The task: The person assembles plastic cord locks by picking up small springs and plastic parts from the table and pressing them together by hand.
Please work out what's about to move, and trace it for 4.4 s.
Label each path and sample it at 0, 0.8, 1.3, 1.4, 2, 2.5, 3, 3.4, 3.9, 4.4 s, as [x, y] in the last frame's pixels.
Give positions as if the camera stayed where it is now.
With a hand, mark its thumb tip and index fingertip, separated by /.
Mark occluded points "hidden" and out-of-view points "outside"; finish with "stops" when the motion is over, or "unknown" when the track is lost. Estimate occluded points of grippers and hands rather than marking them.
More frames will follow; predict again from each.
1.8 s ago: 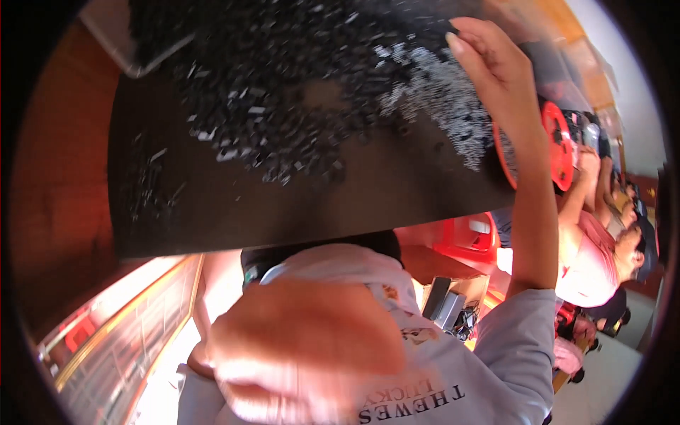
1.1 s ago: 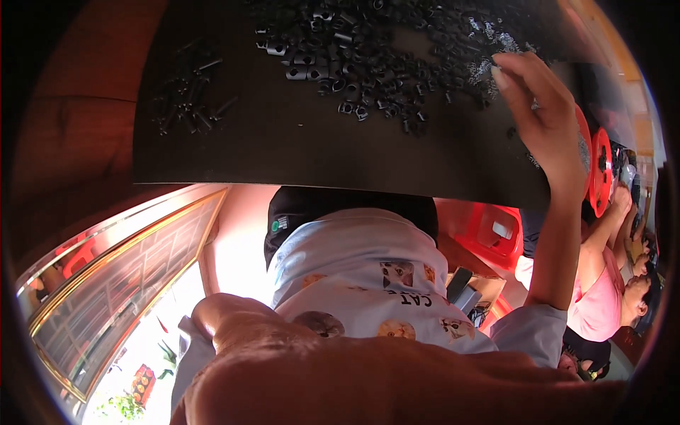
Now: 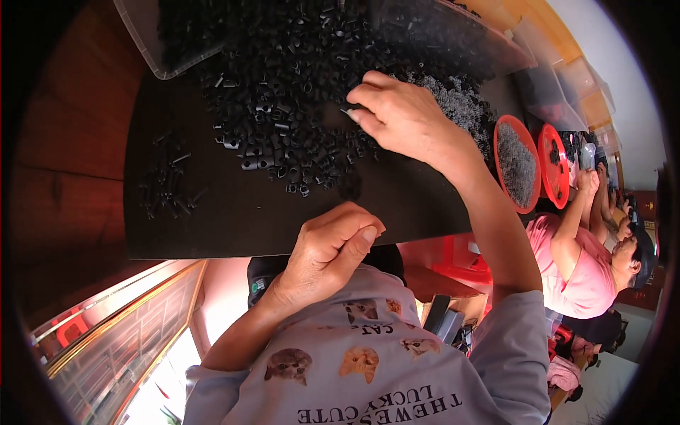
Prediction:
black cord lock barrel: [348, 108] [341, 201] [352, 214] [352, 217] [372, 235] [378, 218] stops
left hand: [377, 230]/[378, 231] [329, 196]/[349, 219] [347, 216]/[359, 221] [347, 220]/[360, 224] [370, 239]/[368, 238] [374, 224]/[371, 226] [372, 225]/[366, 227] stops
right hand: [365, 110]/[364, 106] [360, 210]/[355, 196] [438, 146]/[435, 136] [429, 144]/[424, 133] [434, 147]/[433, 140] [429, 136]/[427, 130] [440, 145]/[437, 140] [425, 135]/[418, 120] [439, 135]/[435, 130] [430, 134]/[429, 131]

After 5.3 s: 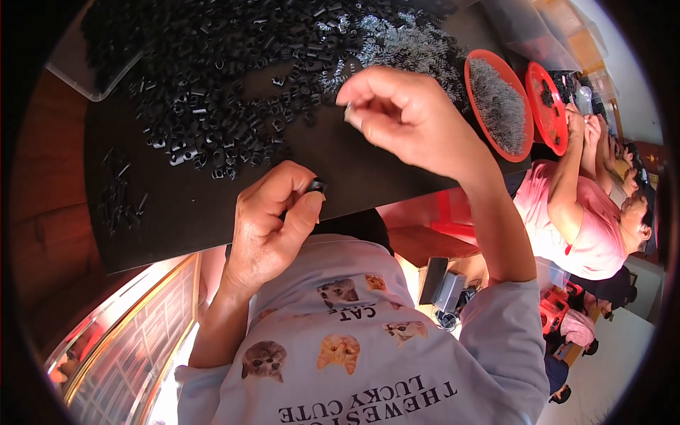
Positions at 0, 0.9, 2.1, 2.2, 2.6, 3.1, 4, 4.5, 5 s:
black cord lock barrel: [314, 187] [309, 182] [283, 174] [281, 173] [276, 174] [281, 177] [278, 172] [271, 164] [284, 181]
small metal spring: [350, 107] [310, 175] hidden hidden hidden hidden hidden hidden hidden
black cord lock plunger: hidden hidden [268, 77] [269, 88] [282, 157] [286, 164] [278, 165] [272, 148] [285, 170]
left hand: [315, 194]/[307, 199] [314, 187]/[313, 185] [277, 180]/[283, 188] [272, 180]/[284, 186] [266, 175]/[283, 181] [273, 179]/[287, 185] [275, 176]/[286, 185] [263, 169]/[277, 181] [265, 179]/[288, 182]
right hand: [356, 117]/[349, 105] [315, 173]/[321, 173] [274, 79]/[280, 73] [277, 93]/[283, 87] [296, 150]/[290, 142] [298, 159]/[303, 161] [298, 161]/[302, 165] [282, 155]/[286, 148] [293, 193]/[304, 164]

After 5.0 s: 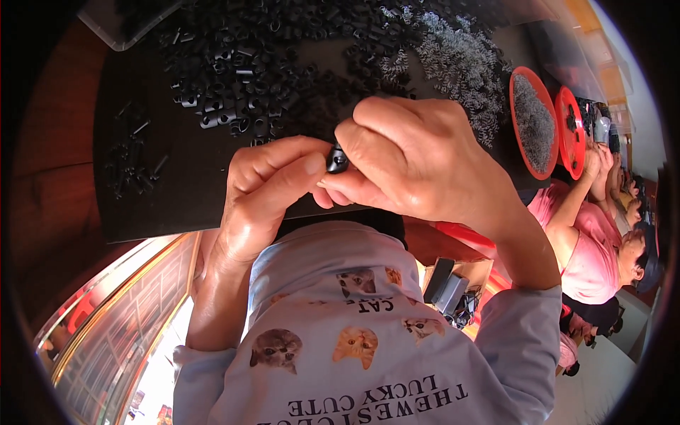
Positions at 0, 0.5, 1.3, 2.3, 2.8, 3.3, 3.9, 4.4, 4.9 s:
black cord lock barrel: [337, 161] [407, 63] hidden hidden hidden hidden hidden hidden hidden
black cord lock plunger: [340, 150] [415, 52] hidden hidden hidden hidden hidden hidden hidden
black cord lock barrel: hidden hidden hidden hidden [316, 34] [317, 130] [322, 143] [327, 143] [328, 140]
small metal spring: hidden hidden hidden hidden hidden hidden hidden [424, 55] [346, 96]
left hand: [319, 156]/[340, 164] [305, 151]/[338, 168] [335, 157]/[348, 170] [336, 157]/[345, 169] [332, 151]/[344, 167] [314, 135]/[332, 146] [326, 148]/[328, 155] [327, 146]/[333, 151] [327, 145]/[329, 135]
right hand: [341, 176]/[364, 147] [400, 72]/[431, 50] [373, 20]/[350, 8] [332, 46]/[341, 43] [330, 38]/[335, 31] [334, 142]/[320, 120] [440, 76]/[435, 69] [429, 60]/[427, 53] [352, 101]/[355, 106]

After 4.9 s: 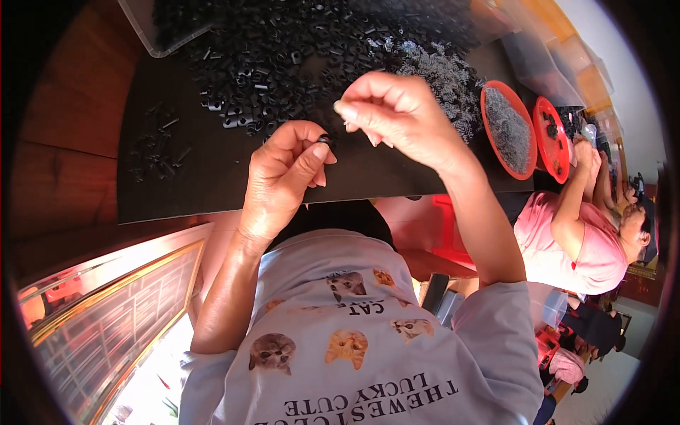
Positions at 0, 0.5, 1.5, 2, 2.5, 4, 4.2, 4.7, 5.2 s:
small metal spring: [338, 104] [323, 118] hidden hidden hidden hidden hidden hidden hidden
black cord lock plunger: hidden hidden hidden hidden [318, 67] [331, 133] stops
left hand: [323, 144]/[325, 137] [325, 144]/[308, 103] [326, 139]/[331, 150] [316, 141]/[325, 153] [321, 148]/[326, 157] [317, 146]/[329, 155] [318, 143]/[330, 150] [331, 145]/[333, 161] [330, 142]/[335, 157]
right hand: [342, 107]/[345, 112] [326, 121]/[327, 129] [333, 132]/[328, 131] [345, 73]/[344, 65] [327, 70]/[336, 66] [345, 128]/[341, 128] [348, 134]/[346, 136] [351, 138]/[353, 142] [349, 138]/[352, 144]

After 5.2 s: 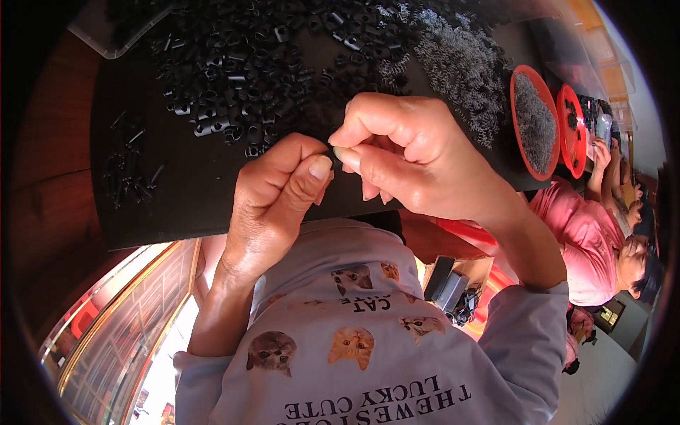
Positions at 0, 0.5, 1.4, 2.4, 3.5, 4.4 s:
black cord lock barrel: [328, 157] [314, 155] [346, 166] hidden hidden hidden
black cord lock plunger: [333, 150] [320, 147] [351, 152] hidden hidden hidden
black cord lock barrel: hidden hidden hidden [342, 20] [306, 143] [322, 158]
left hand: [330, 158]/[336, 169] [310, 150]/[322, 160] [293, 150]/[321, 161] [323, 160]/[337, 167] [294, 145]/[324, 159] [332, 164]/[326, 188]
right hand: [355, 151]/[358, 161] [338, 143]/[331, 145] [346, 171]/[382, 162] [356, 25]/[348, 19] [318, 161]/[317, 142] [428, 67]/[414, 54]

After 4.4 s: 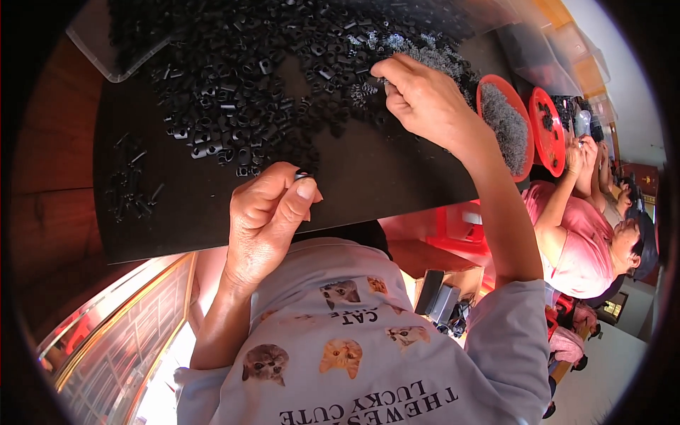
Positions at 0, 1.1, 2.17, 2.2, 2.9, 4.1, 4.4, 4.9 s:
black cord lock barrel: [303, 175] [311, 181] [312, 179] [312, 179] [312, 180] [319, 188] [309, 186] [312, 180]
small metal spring: hidden hidden [358, 100] [363, 95] [392, 71] [322, 183] hidden hidden
left hand: [311, 179]/[308, 203] [319, 187]/[305, 204] [318, 189]/[312, 197] [316, 188]/[312, 198] [313, 185]/[312, 199] [328, 197]/[324, 199] [314, 193]/[315, 195] [312, 187]/[306, 195]
right hand: [397, 88]/[384, 77] [381, 87]/[383, 83] [366, 96]/[365, 94] [374, 91]/[372, 89] [399, 70]/[403, 66] [331, 192]/[328, 175] [331, 181]/[320, 163] [323, 83]/[318, 77]

